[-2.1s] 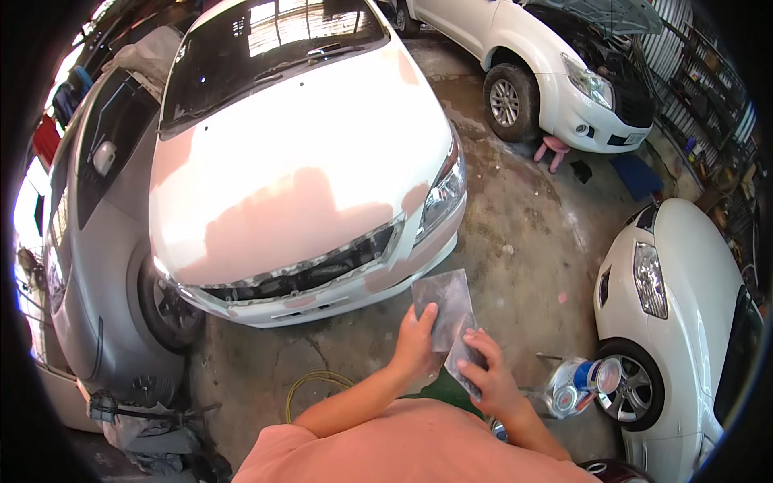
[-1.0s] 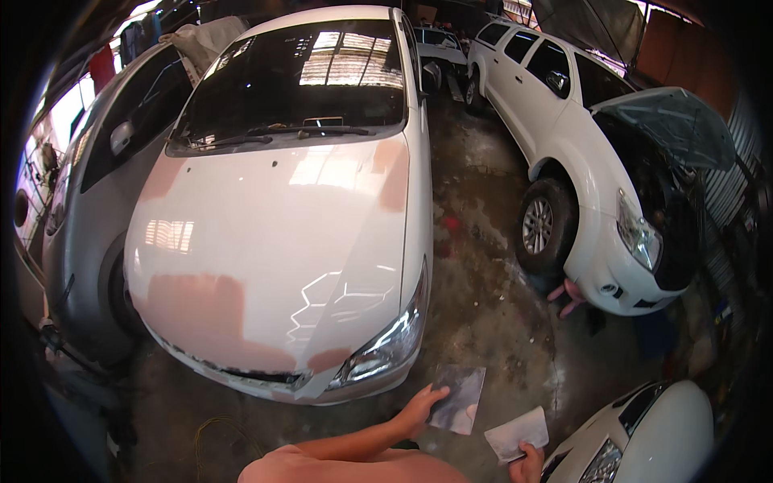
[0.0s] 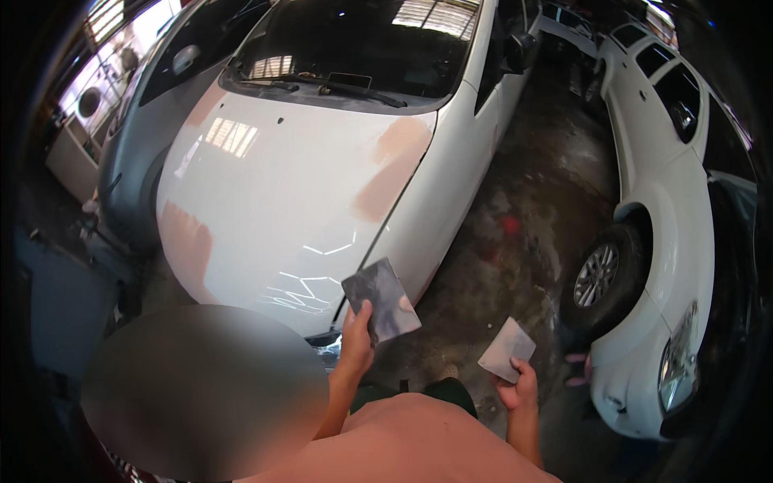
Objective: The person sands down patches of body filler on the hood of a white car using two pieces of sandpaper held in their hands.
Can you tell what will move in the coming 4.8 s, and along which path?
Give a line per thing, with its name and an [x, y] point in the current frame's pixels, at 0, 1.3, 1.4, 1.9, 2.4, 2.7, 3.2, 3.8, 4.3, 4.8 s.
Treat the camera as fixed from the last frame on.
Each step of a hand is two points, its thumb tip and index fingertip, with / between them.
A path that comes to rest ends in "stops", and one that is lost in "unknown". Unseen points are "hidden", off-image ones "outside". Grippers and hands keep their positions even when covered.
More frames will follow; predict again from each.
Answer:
dark gray rectangular filler spreader sheet: [382, 301] [344, 241] [343, 248] [330, 247] [329, 240] [329, 244] [328, 245] stops
light pinkish-gray filler spreader sheet: [507, 350] [378, 112] [381, 114] [372, 124] [381, 126] [377, 139] [386, 131] [374, 125] [364, 130] [358, 138]
left hand: [367, 301]/[370, 289] [339, 253]/[329, 246] [338, 262]/[328, 254] [323, 259]/[318, 251] [320, 250]/[313, 243] [320, 254]/[315, 248] stops
right hand: [514, 362]/[511, 346] [392, 117]/[377, 114] [395, 117]/[381, 115] [390, 129]/[379, 123] [398, 132]/[387, 121] [394, 144]/[383, 135] [402, 138]/[392, 126] [392, 132]/[381, 120] [381, 135]/[375, 128] [376, 141]/[364, 133]

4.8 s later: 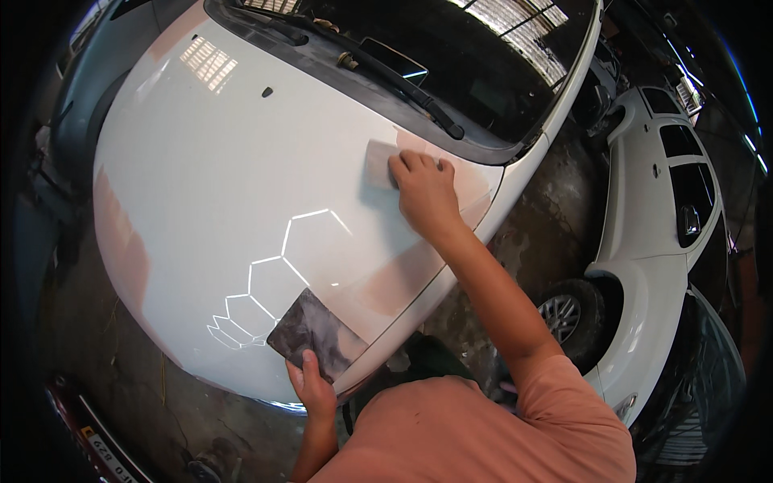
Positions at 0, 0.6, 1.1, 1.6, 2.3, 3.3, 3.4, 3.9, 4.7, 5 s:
dark gray rectangular filler spreader sheet: [316, 336] [383, 280] [423, 230] [425, 232] [374, 325] [401, 311] [401, 311] [417, 289] [479, 206] [471, 235]
light pinkish-gray filler spreader sheet: [385, 165] [526, 214] [491, 198] [490, 218] [388, 155] [381, 147] [383, 149] [480, 200] [536, 254] [538, 190]
left hand: [306, 352]/[293, 327] [362, 294]/[360, 267] [413, 244]/[398, 223] [436, 262]/[387, 248] [383, 344]/[362, 327] [407, 331]/[386, 315] [406, 331]/[386, 315] [419, 310]/[400, 291] [479, 213]/[462, 196] [474, 248]/[451, 221]
right hand: [412, 182]/[397, 162] [529, 246]/[531, 201] [504, 197]/[490, 199] [505, 207]/[490, 223] [416, 137]/[393, 142] [409, 128]/[385, 133] [410, 129]/[386, 135] [509, 192]/[478, 189] [537, 259]/[539, 252] [547, 198]/[531, 191]

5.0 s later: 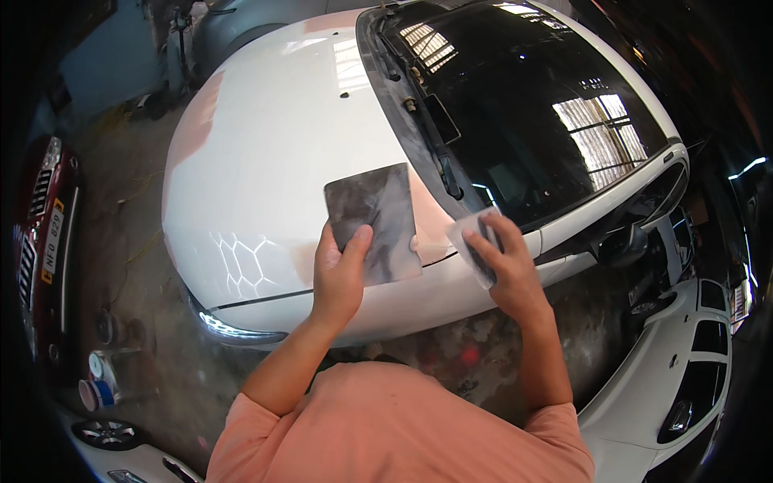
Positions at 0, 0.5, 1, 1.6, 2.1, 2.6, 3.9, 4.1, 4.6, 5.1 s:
dark gray rectangular filler spreader sheet: [373, 223] [277, 212] [263, 245] [269, 250] [272, 257] [275, 265] [383, 266] [386, 268] [332, 221] [351, 237]
light pinkish-gray filler spreader sheet: [476, 245] [405, 188] [395, 179] [403, 175] [387, 198] [410, 192] [407, 324] [441, 314] [397, 316] [520, 259]
left hand: [365, 228]/[366, 207] [270, 231]/[252, 208] [250, 257]/[250, 242] [260, 265]/[252, 245] [262, 270]/[259, 253] [264, 277]/[265, 261] [372, 262]/[383, 257] [373, 260]/[380, 251] [317, 248]/[296, 215] [346, 251]/[325, 231]
right hand: [487, 263]/[463, 237] [435, 197]/[410, 185] [411, 184]/[401, 178] [425, 182]/[407, 171] [405, 201]/[393, 191] [437, 198]/[410, 187] [404, 348]/[389, 321] [445, 333]/[434, 305] [418, 333]/[395, 304] [538, 267]/[527, 237]

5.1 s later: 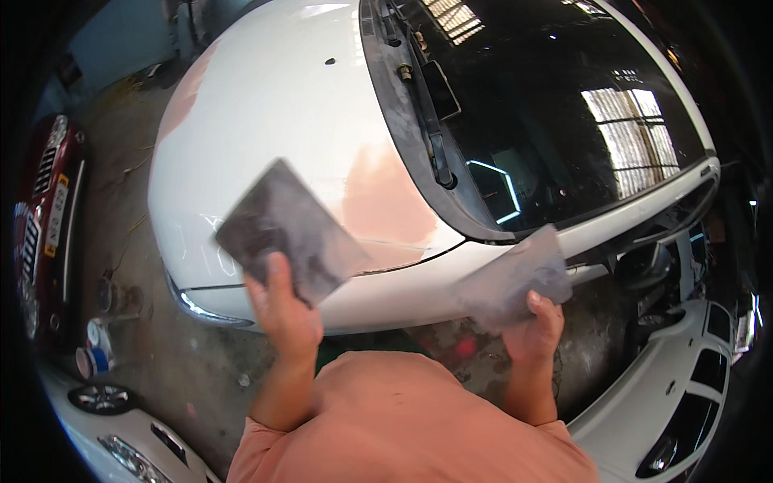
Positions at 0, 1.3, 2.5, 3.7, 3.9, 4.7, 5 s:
dark gray rectangular filler spreader sheet: [290, 234] [271, 337] hidden [295, 352] [294, 351] [303, 335] [306, 319]
light pinkish-gray filler spreader sheet: [513, 281] [465, 225] [473, 213] [348, 204] [341, 207] [482, 205] [562, 182]
left hand: [277, 254]/[264, 225] [267, 361]/[243, 352] unknown
right hand: [533, 297]/[528, 253] [488, 231]/[452, 233] [496, 225]/[463, 227] [362, 185]/[333, 200] [357, 187]/[329, 203] [509, 210]/[476, 223] [565, 201]/[550, 185]

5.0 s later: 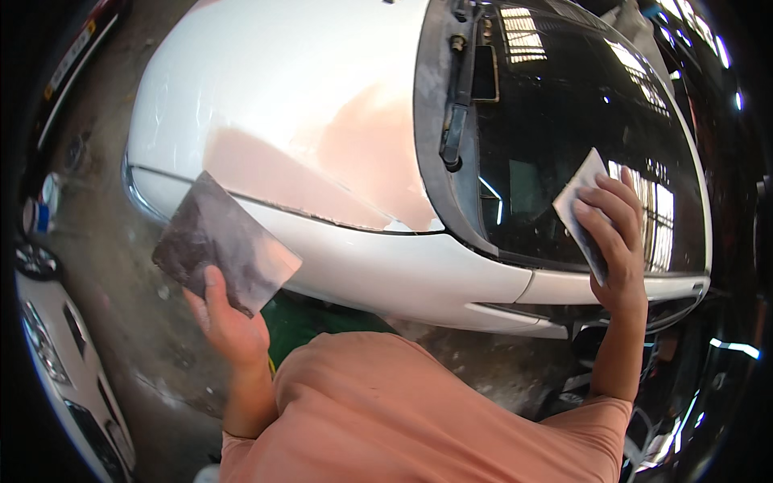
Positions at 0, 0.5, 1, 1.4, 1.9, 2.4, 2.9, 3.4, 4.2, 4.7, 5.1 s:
dark gray rectangular filler spreader sheet: [226, 245] [273, 220] [388, 390] [345, 434] [298, 452] [235, 341] [211, 211] [222, 194] [232, 196] [228, 202] [248, 225]
light pinkish-gray filler spreader sheet: [585, 214] [506, 385] [373, 456] [335, 450] [344, 465] [367, 444] [409, 303] [415, 272] [414, 263] [412, 271] [363, 384]
left hand: [201, 273]/[189, 244] [256, 255]/[266, 219] [383, 386]/[392, 371] [339, 432]/[352, 411] [289, 458]/[299, 431] [222, 343]/[235, 315] [193, 212]/[209, 190] [203, 195]/[220, 172] [213, 198]/[229, 172] [207, 202]/[225, 175] [231, 224]/[251, 203]
right hand: [575, 238]/[574, 209] [485, 400]/[523, 386] [355, 462]/[376, 462] [332, 459]/[346, 446] [358, 481]/[359, 459] outside/[402, 445] [367, 315]/[406, 282] [376, 285]/[408, 250] [377, 282]/[410, 250] [367, 290]/[402, 255] [400, 442]/[407, 380]

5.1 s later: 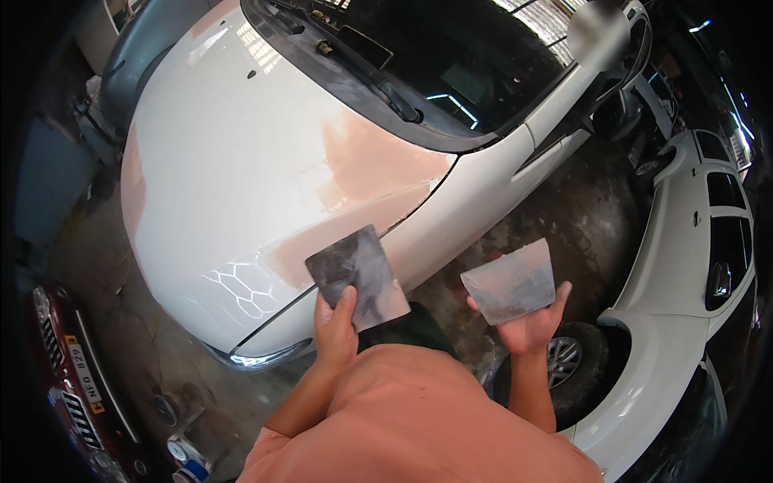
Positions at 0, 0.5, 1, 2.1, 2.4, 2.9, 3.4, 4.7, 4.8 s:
dark gray rectangular filler spreader sheet: [356, 278] [464, 296] [494, 378] [528, 398] [522, 394] [532, 373] [538, 359] [487, 381] [491, 385]
light pinkish-gray filler spreader sheet: [510, 281] [495, 345] [551, 372] [586, 378] [573, 384] [541, 412] [536, 393] [554, 393] [561, 382]
left hand: [348, 288]/[342, 266] [463, 300]/[455, 278] [495, 378]/[490, 360] [538, 398]/[524, 368] [532, 388]/[518, 362] [534, 378]/[516, 352] [529, 369]/[533, 344] [487, 384]/[478, 363] [491, 396]/[482, 373]
right hand: [562, 290]/[528, 253] [487, 364]/[491, 351] [559, 371]/[565, 349] [588, 377]/[614, 351] [573, 383]/[599, 355] [537, 409]/[562, 388] [548, 389]/[539, 374] [566, 398]/[567, 371] [569, 393]/[575, 368]

